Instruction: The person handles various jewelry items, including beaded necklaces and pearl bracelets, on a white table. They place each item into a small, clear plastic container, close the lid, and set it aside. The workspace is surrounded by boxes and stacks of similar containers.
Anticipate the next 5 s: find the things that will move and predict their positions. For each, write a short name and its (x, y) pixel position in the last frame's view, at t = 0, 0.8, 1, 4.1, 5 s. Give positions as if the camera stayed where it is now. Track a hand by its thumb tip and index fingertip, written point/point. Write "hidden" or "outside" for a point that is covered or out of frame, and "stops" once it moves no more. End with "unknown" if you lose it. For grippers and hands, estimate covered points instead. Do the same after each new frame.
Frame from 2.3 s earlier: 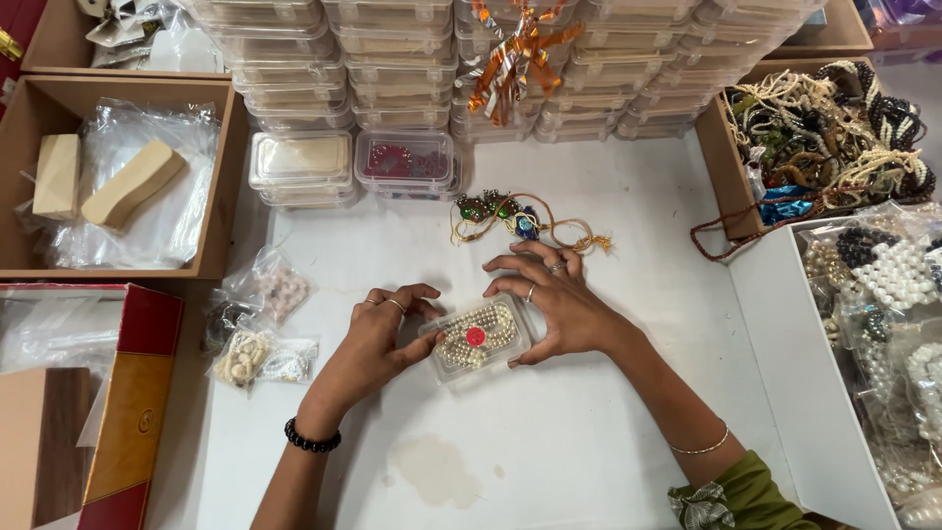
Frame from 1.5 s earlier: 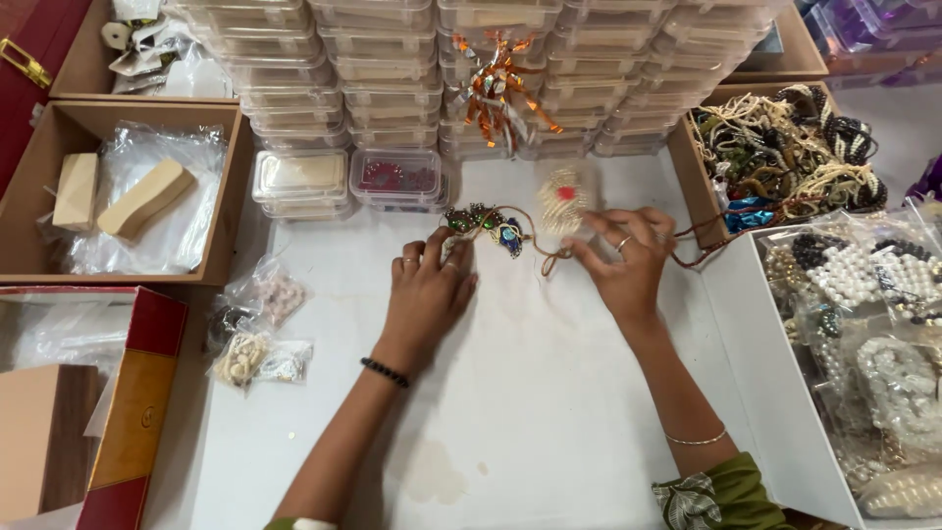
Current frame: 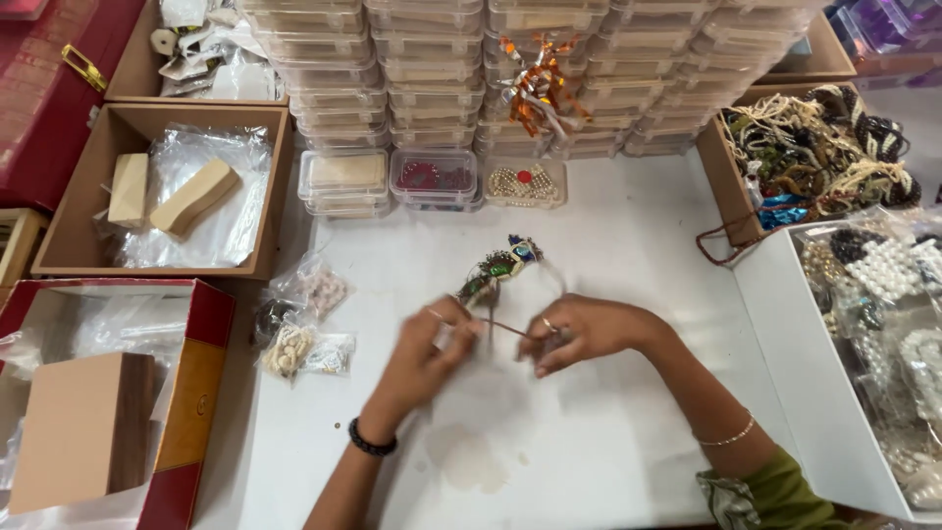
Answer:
green and blue pendant necklace on tan cord: (500, 272) (480, 266) (479, 273) (498, 315) (555, 378)
small clear hinged plastic box: hidden hidden hidden outside (430, 313)
left hand: (485, 342)/(470, 341) (406, 264)/(392, 269) (412, 304)/(410, 301) outside (418, 346)/(331, 282)
right hand: (538, 358)/(519, 342) (612, 177)/(596, 180) (608, 250)/(604, 250) (630, 321)/(625, 308) (683, 361)/(683, 339)

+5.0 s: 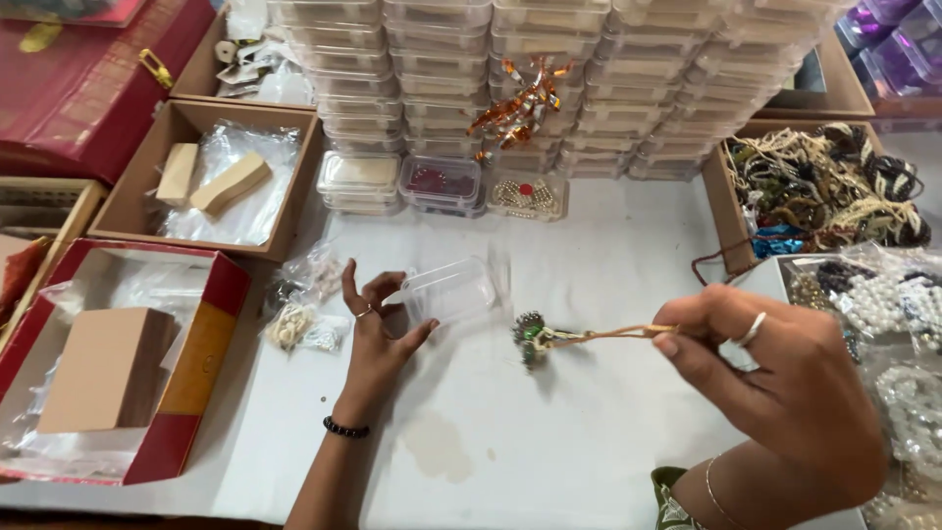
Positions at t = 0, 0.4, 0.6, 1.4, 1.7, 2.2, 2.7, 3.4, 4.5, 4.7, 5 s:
green and blue pendant necklace on tan cord: (548, 339) (617, 367) (613, 365) (631, 343) (611, 341) (586, 326) (579, 312) (590, 326) (579, 324) (574, 330) (573, 339)
small clear hinged plastic box: (449, 294) (463, 299) (486, 309) (553, 395) (583, 404) (580, 384) (567, 368) stops
left hand: (436, 326)/(365, 262) (437, 340)/(444, 297) (463, 363)/(490, 336) (528, 411)/(548, 336) (560, 429)/(572, 329) (559, 408)/(546, 301) (541, 390)/(538, 295) (494, 321)/(542, 273) (517, 352)/(504, 291) stops
right hand: (666, 338)/(669, 321) (709, 302)/(725, 289) (751, 276)/(762, 272) (802, 262)/(817, 264) (814, 284)/(818, 283) (673, 302)/(684, 282) (635, 258)/(643, 255) (638, 187)/(650, 175) (612, 209)/(621, 193) (612, 217)/(621, 204) (616, 207)/(619, 186)

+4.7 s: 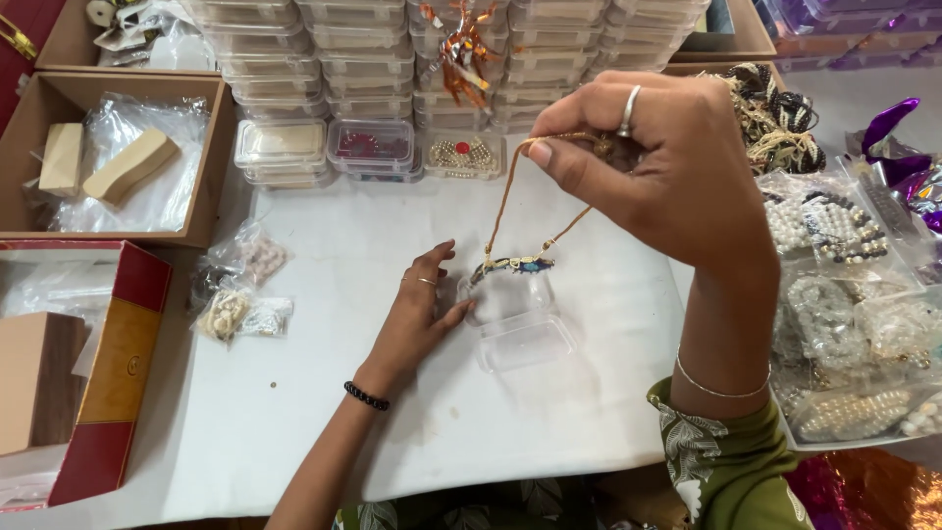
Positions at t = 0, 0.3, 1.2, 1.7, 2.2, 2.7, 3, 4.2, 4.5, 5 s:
green and blue pendant necklace on tan cord: (512, 264) (511, 272) (522, 277) (514, 280) (528, 282) (523, 278) (505, 277) (504, 290) stops
left hand: (472, 308)/(452, 243) (472, 310)/(455, 243) (475, 310)/(484, 285) (469, 311)/(499, 282) (470, 310)/(509, 276) (471, 306)/(520, 277) (462, 303)/(518, 284) (481, 301)/(489, 280) (477, 299)/(489, 277) (500, 293)/(503, 252)
right hand: (540, 141)/(549, 128) (542, 129)/(544, 108) (528, 154)/(538, 136) (501, 182)/(509, 172) (543, 146)/(537, 143) (535, 170)/(520, 129) (475, 211)/(476, 158) (566, 237)/(569, 214) (562, 225)/(565, 209) (544, 235)/(533, 208)

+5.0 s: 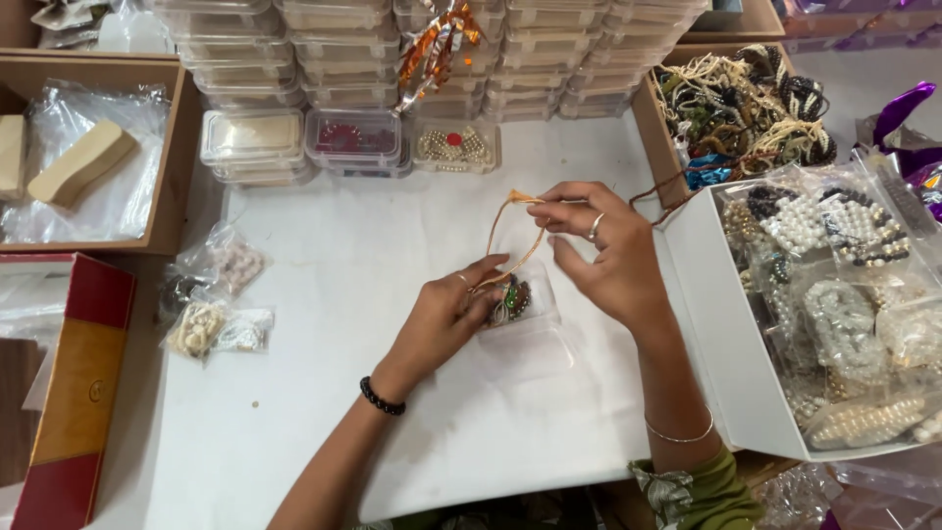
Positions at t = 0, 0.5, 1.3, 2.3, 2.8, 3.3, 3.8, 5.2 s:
left hand: (500, 298)/(502, 252) (487, 300)/(490, 256) (518, 330)/(512, 278) (531, 334)/(521, 306) (488, 287)/(481, 282) (491, 304)/(493, 269) (494, 298)/(510, 298) (492, 284)/(498, 283)
right hand: (548, 236)/(536, 207) (594, 253)/(592, 232) (544, 274)/(530, 252) (521, 278)/(537, 265) (579, 268)/(580, 246) (553, 280)/(537, 269) (507, 275)/(501, 266) (537, 275)/(533, 254)

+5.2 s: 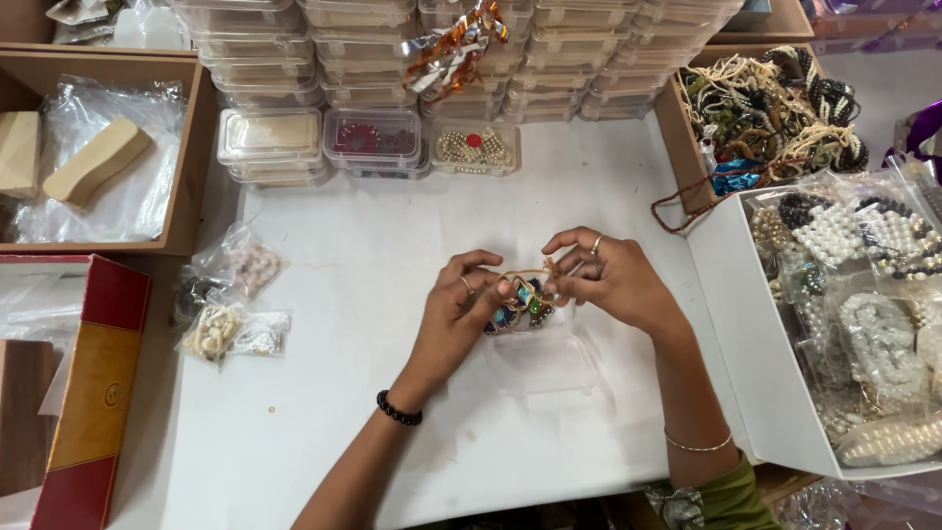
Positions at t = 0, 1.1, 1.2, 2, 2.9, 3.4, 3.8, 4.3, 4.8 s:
green and blue pendant necklace on tan cord: (523, 299) (523, 302) (521, 304) (519, 300) (508, 277) (506, 280) (509, 281) (506, 277) (470, 130)
small clear hinged plastic box: (534, 324) (534, 324) (534, 324) (520, 300) (509, 278) (506, 280) (509, 283) (508, 277) (481, 142)
left hand: (507, 291)/(513, 290) (482, 317)/(499, 293) (454, 331)/(498, 294) (493, 306)/(474, 269) (472, 286)/(466, 254) (469, 289)/(464, 254) (472, 293)/(468, 259) (470, 280)/(454, 239) (446, 263)/(429, 226)
right hand: (552, 283)/(549, 261) (573, 288)/(546, 283) (593, 290)/(544, 277) (555, 307)/(545, 246) (547, 274)/(531, 241) (545, 273)/(534, 248) (545, 279)/(539, 254) (525, 271)/(529, 230) (505, 212)/(501, 195)

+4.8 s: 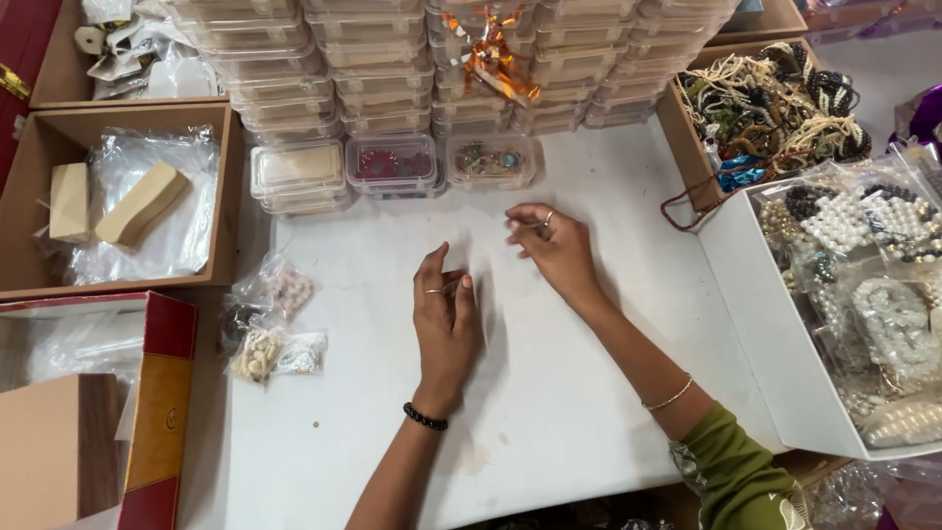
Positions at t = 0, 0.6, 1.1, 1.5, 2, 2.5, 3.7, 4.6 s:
thick golden rope chain: hidden hidden hidden hidden hidden (749, 80) (506, 295) (467, 266)
thin pale beaded strand: hidden hidden hidden hidden hidden (694, 94) (639, 188) (639, 188)
left hand: (465, 278)/(447, 244) (471, 282)/(456, 246) (474, 286)/(461, 247) (470, 284)/(460, 250) (472, 289)/(478, 265) (443, 276)/(460, 247) (497, 314)/(506, 307) (509, 324)/(496, 290)
right hand: (517, 225)/(512, 209) (464, 198)/(458, 166) (474, 189)/(454, 159) (504, 186)/(490, 160) (784, 74)/(784, 71) (792, 4)/outside (538, 269)/(532, 266) (546, 284)/(547, 281)

